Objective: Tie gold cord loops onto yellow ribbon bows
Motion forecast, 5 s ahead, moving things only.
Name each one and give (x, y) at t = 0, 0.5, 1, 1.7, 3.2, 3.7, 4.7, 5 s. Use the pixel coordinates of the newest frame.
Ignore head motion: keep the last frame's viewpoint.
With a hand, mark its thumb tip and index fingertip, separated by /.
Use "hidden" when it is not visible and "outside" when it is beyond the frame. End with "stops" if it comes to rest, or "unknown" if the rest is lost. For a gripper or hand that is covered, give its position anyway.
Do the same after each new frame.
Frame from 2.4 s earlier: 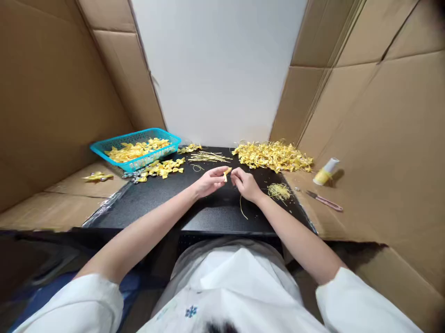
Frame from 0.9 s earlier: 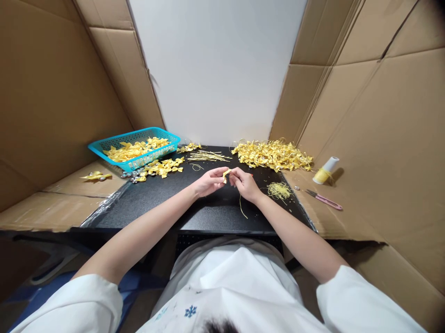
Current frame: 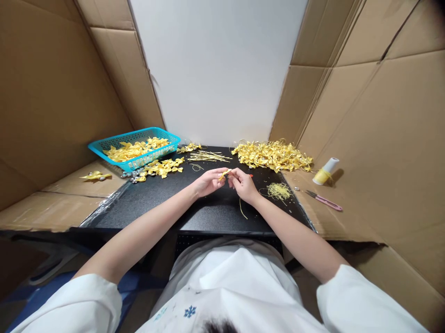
yellow ribbon bow: (224, 175) (225, 174) (225, 174) (222, 171) (225, 174) (227, 174) (229, 178) (231, 187)
gold cord: (241, 205) (240, 206) (241, 206) (241, 205) (241, 205) (241, 206) (239, 199) (242, 174)
left hand: (224, 177)/(227, 170) (226, 178)/(226, 170) (225, 176)/(224, 168) (222, 174)/(223, 167) (223, 179)/(225, 170) (225, 179)/(226, 170) (231, 182)/(233, 174) (232, 191)/(234, 183)
right hand: (228, 176)/(227, 178) (228, 176)/(227, 180) (228, 175)/(228, 179) (231, 175)/(231, 179) (229, 176)/(229, 179) (228, 175)/(226, 178) (227, 177)/(227, 181) (259, 147)/(253, 150)

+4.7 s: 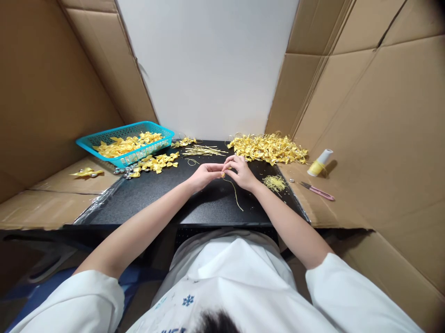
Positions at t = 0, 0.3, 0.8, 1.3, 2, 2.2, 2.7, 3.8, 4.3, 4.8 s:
yellow ribbon bow: (224, 172) (227, 180) (225, 182) (225, 181) (216, 179) stops
gold cord: (235, 192) (237, 167) (241, 178) (243, 179) (239, 180) (239, 180) hidden (232, 190) stops
left hand: (226, 176)/(228, 167) (228, 185)/(230, 176) (224, 185)/(229, 180) (225, 183)/(224, 180) (169, 155)/(172, 151) (156, 153)/(157, 148) (252, 175)/(257, 174) (229, 157)/(230, 161) (229, 163)/(228, 164) (228, 163)/(227, 163)
right hand: (223, 171)/(222, 174) (254, 140)/(248, 143) (254, 137)/(252, 142) (240, 157)/(240, 155) (243, 159)/(241, 158) (239, 163)/(237, 159) (229, 197)/(221, 194) (229, 166)/(231, 168) (226, 170)/(227, 170) (224, 175)/(227, 174)

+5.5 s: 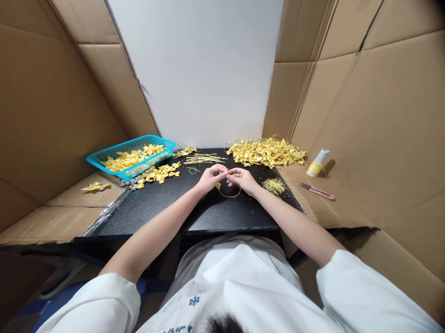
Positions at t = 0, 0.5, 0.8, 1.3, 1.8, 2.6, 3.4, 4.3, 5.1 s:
yellow ribbon bow: (218, 186) (218, 186) (218, 186) (219, 186) (222, 176) stops
gold cord: (232, 195) (218, 170) (224, 173) (227, 174) (230, 189) (225, 187) stops
small silver bell: (225, 179) (224, 184) (224, 186) stops
left hand: (229, 173)/(228, 175) (212, 148)/(211, 152) (221, 155)/(223, 157) (217, 187)/(215, 186) (221, 177)/(220, 176) (221, 182)/(220, 175) (221, 180)/(215, 180) stops
right hand: (226, 178)/(227, 174) (221, 185)/(221, 179) (220, 162)/(217, 169) (222, 159)/(221, 159) (225, 166)/(231, 177) (224, 171)/(225, 179) (224, 179)/(227, 187) stops

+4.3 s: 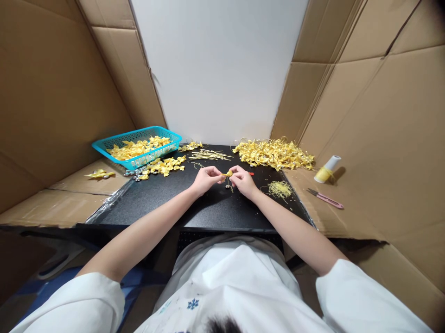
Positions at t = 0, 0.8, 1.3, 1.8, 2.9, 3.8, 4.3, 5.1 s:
gold cord: (232, 188) (231, 188) (228, 184) (225, 183) (231, 163) (228, 182) (238, 168) (228, 175)
left hand: (228, 178)/(220, 177) (228, 178)/(222, 179) (226, 177)/(223, 177) (227, 175)/(221, 176) (228, 181)/(223, 180) (226, 176)/(225, 175) (224, 185)/(226, 181) (224, 200)/(231, 197)
right hand: (230, 178)/(233, 186) (229, 178)/(231, 186) (223, 176)/(226, 184) (224, 176)/(225, 173) (242, 116)/(244, 119) (225, 178)/(225, 177) (256, 142)/(255, 143) (217, 161)/(219, 163)

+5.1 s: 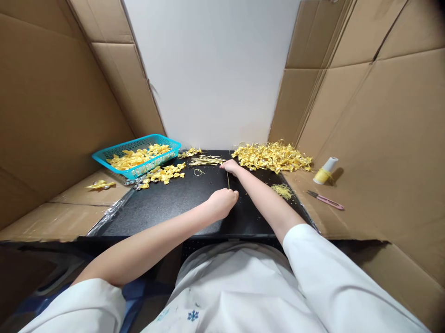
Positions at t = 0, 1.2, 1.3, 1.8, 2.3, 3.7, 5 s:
left hand: (226, 205)/(232, 202) (228, 176)/(227, 172) (230, 176)/(228, 168) (225, 172)/(221, 178) (223, 170)/(222, 175) (229, 169)/(225, 168) (227, 171)/(227, 175)
right hand: (217, 167)/(219, 168) (247, 187)/(248, 184) (247, 181)/(245, 180) (242, 175)/(239, 174) (238, 172)/(235, 174) (233, 170)/(237, 170) (231, 173)/(231, 173)

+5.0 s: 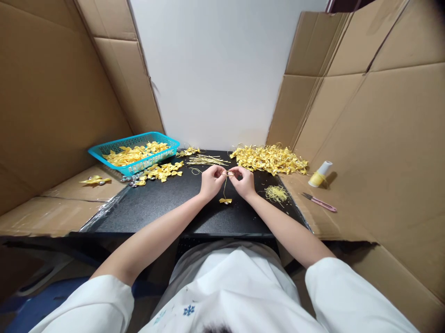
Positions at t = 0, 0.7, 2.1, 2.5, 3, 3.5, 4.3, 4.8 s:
yellow ribbon bow: (225, 201) (226, 201) (233, 200) (227, 182) stops
left hand: (225, 171)/(224, 175) (223, 198)/(219, 194) (230, 198)/(226, 198) (230, 184)/(226, 182) (230, 182)/(227, 181) (231, 181)/(226, 181) (231, 181)/(226, 182) (229, 183)/(224, 186)
right hand: (229, 173)/(228, 173) (228, 177)/(229, 179) (232, 197)/(232, 198) (230, 183)/(230, 183) (229, 181)/(230, 183) (230, 180)/(232, 183) (228, 180)/(230, 184) (229, 180)/(227, 181)

